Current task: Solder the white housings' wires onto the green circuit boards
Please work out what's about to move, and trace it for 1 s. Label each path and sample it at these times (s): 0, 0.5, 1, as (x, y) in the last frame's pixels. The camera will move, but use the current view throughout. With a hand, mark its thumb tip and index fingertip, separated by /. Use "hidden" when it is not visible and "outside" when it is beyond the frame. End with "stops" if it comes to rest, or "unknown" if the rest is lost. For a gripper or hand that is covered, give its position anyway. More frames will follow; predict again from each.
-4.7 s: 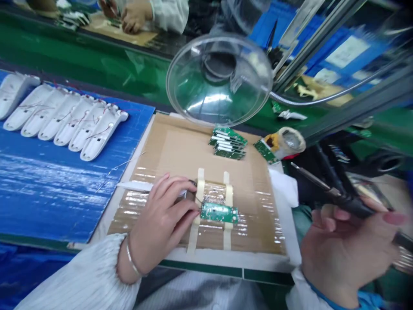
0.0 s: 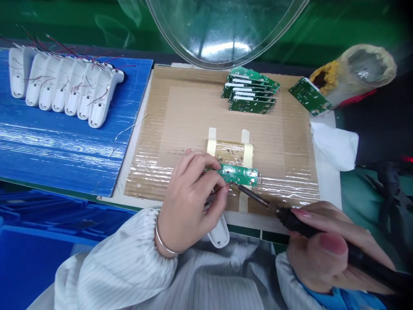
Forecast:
white housing with wires: (215, 215) (215, 218) (211, 232)

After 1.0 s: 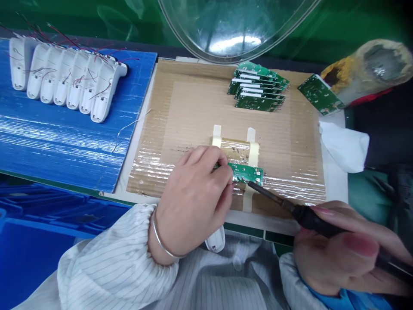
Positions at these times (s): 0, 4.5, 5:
black soldering iron: (326, 228) outside (371, 160)
white housing with wires: (215, 231) hidden outside
green circuit board: (244, 174) hidden outside
right hand: (360, 233)/(325, 204) (362, 109)/outside unknown

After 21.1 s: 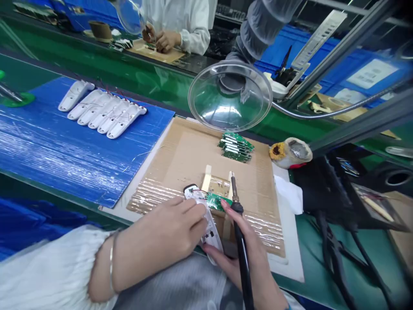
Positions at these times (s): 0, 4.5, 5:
black soldering iron: (240, 237) (265, 176) (296, 204)
white housing with wires: (206, 226) (169, 192) (135, 61)
green circuit board: (218, 202) (201, 176) (145, 63)
left hand: (198, 227)/(202, 226) (178, 167)/(203, 153) (138, 124)/(135, 130)
right hand: (209, 243)/(227, 209) (247, 169)/(258, 150) (273, 196)/(280, 175)

